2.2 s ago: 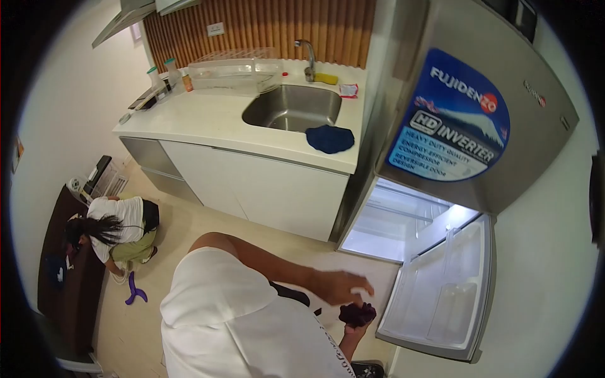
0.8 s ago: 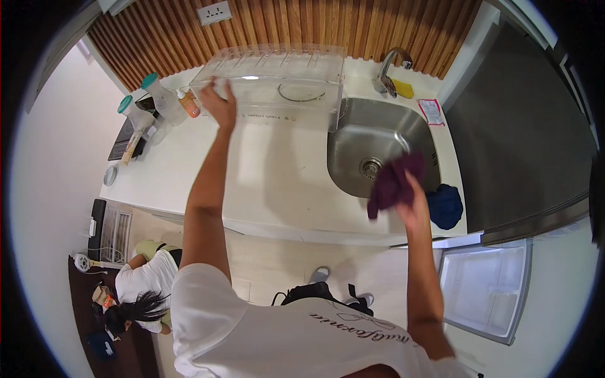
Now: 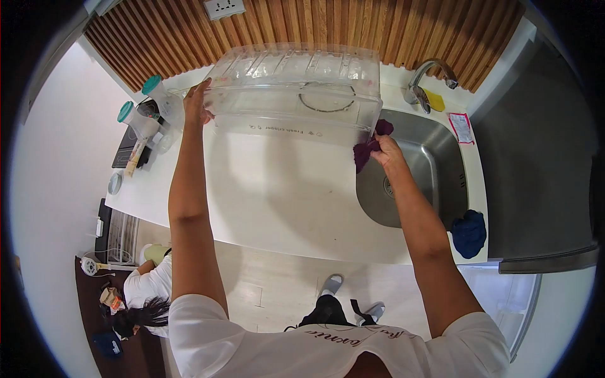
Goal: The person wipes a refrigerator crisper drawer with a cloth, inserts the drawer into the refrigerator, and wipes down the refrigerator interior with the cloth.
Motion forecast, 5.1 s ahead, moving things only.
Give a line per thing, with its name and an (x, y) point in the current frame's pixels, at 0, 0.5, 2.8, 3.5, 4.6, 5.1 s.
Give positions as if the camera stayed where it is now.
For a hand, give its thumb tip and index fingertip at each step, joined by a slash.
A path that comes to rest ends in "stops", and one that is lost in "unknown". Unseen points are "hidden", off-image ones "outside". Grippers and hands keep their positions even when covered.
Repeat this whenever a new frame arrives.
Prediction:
clear plastic crisper drawer: (293, 93) (288, 90) (414, 264) (358, 274) (350, 260) (352, 257)
maroon cloth: (371, 146) (370, 150) (513, 312) (265, 348) (336, 314) (306, 239)
left hand: (209, 79)/(207, 82) (194, 79)/(192, 82) (200, 369)/(284, 254) (259, 315)/(305, 286) (292, 322)/(266, 304) (301, 326)/(268, 308)

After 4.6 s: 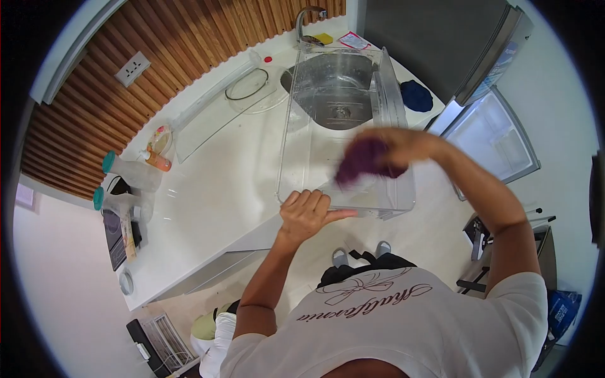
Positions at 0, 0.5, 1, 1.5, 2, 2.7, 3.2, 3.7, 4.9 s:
clear plastic crisper drawer: (344, 130) (342, 126) (338, 127) (333, 127) (331, 138) (337, 140) (336, 139) (343, 147) (388, 147)
maroon cloth: (367, 159) (307, 163) (317, 75) (329, 104) (350, 154) (370, 198) (370, 56) (386, 166) (417, 132)
left hand: (349, 213)/(319, 211) (357, 204)/(323, 212) (351, 207)/(317, 209) (354, 206)/(320, 207) (354, 204)/(320, 211) (347, 210)/(312, 210) (350, 206)/(312, 210) (351, 211)/(314, 209) (370, 131)/(329, 146)
right hand: (376, 174)/(353, 154) (298, 157)/(304, 147) (320, 83)/(316, 78) (331, 120)/(322, 106) (351, 175)/(337, 153) (342, 208)/(345, 211) (368, 71)/(362, 66) (408, 208)/(407, 184) (403, 183)/(401, 154)

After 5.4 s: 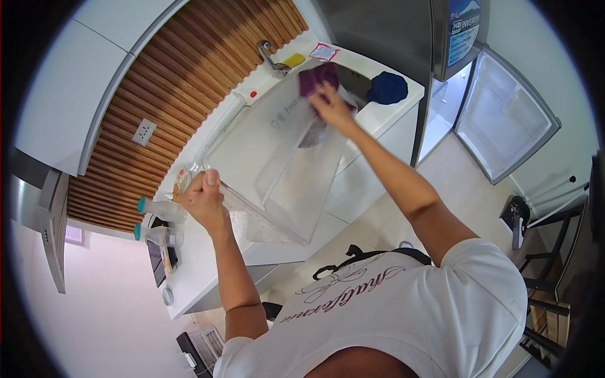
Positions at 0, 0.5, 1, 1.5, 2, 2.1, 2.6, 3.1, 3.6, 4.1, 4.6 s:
clear plastic crisper drawer: (276, 159) (284, 144) (285, 151) (281, 161) (253, 144) (254, 143) (286, 151) (324, 120) (354, 129) (474, 170) (537, 210)
maroon cloth: (318, 79) (312, 154) (337, 123) (366, 107) (383, 80) (384, 84) (393, 112) (307, 166) (475, 163) (463, 184) (525, 251)
left hand: (208, 165)/(216, 191) (202, 152)/(215, 176) (208, 163)/(219, 187) (170, 161)/(183, 187) (98, 180)/(108, 163) (101, 179)/(112, 161) (119, 174)/(137, 152) (148, 146)/(180, 115) (184, 140)/(220, 112) (469, 212)/(452, 193) (567, 153)/(561, 168)
right hand: (309, 97)/(312, 86) (312, 174)/(304, 162) (318, 138)/(320, 125) (356, 110)/(365, 94) (413, 83)/(396, 69) (411, 80)/(394, 67) (397, 102)/(372, 88) (321, 139)/(291, 136) (491, 148)/(481, 133) (481, 179)/(469, 168) (540, 224)/(534, 216)

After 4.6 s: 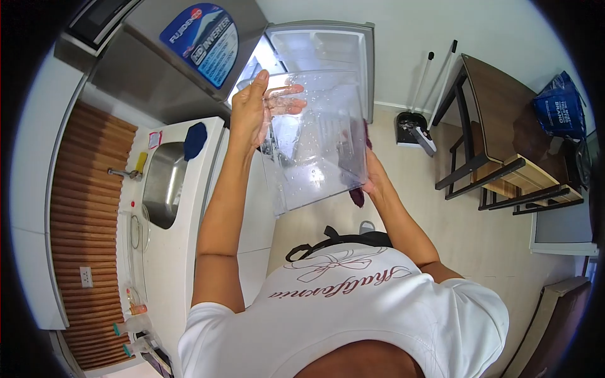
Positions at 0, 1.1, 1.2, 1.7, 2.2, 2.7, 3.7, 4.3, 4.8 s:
clear plastic crisper drawer: (312, 140) (328, 62) (329, 57) (334, 43) (347, 26) (342, 36) (326, 38) (338, 27) (327, 39)
maroon cloth: (360, 175) (357, 69) (353, 57) (367, 49) (369, 86) (366, 33) (407, 60) (387, 80) (391, 57)
left hand: (265, 71)/(289, 85) (296, 40)/(313, 44) (298, 35)/(313, 38) (285, 26)/(299, 29) (294, 5)/(307, 8) (295, 16)/(307, 18) (259, 10)/(273, 5) outside (212, 21)/(224, 18)
right hand: (356, 139)/(340, 139) (350, 80)/(354, 57) (343, 61)/(351, 43) (365, 51)/(373, 39) (373, 70)/(362, 69) (356, 50)/(347, 20) (413, 56)/(413, 52) (395, 63)/(385, 57) (395, 53)/(385, 49)

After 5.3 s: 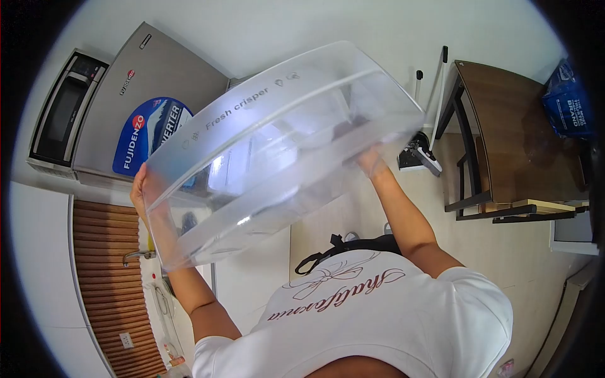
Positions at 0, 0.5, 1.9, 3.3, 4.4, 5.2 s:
clear plastic crisper drawer: (279, 151) (269, 190) (241, 189) (264, 175) (241, 231) (249, 223)
maroon cloth: (352, 138) (376, 147) (223, 141) (274, 109) (274, 190) (309, 216)
left hand: (142, 169)/(148, 164) (147, 176)/(156, 180) (235, 273)/(209, 272) (233, 266)/(195, 258) (186, 323)/(176, 280) (222, 306)/(200, 269)
right hand: (363, 127)/(350, 123) (379, 136)/(372, 127) (253, 142)/(229, 152) (247, 66)/(261, 99) (290, 215)/(263, 192) (329, 236)/(308, 211)

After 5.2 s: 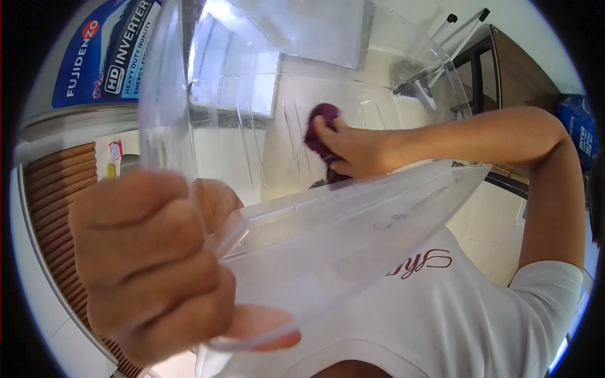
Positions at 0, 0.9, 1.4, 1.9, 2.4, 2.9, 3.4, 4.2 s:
clear plastic crisper drawer: (307, 161) (313, 49) (377, 50) (376, 38) (386, 66) (417, 58) (382, 1) (308, 37)
maroon cloth: (324, 135) (452, 127) (430, 114) (377, 88) (446, 38) outside (400, 5) (535, 62)
left hand: (285, 352)/(206, 280) outside unknown
right hand: (349, 164)/(323, 129) (464, 118)/(454, 110) (379, 29)/(350, 13) (405, 60)/(360, 45) (474, 49)/(463, 28) outside outside (543, 51)/(539, 42)

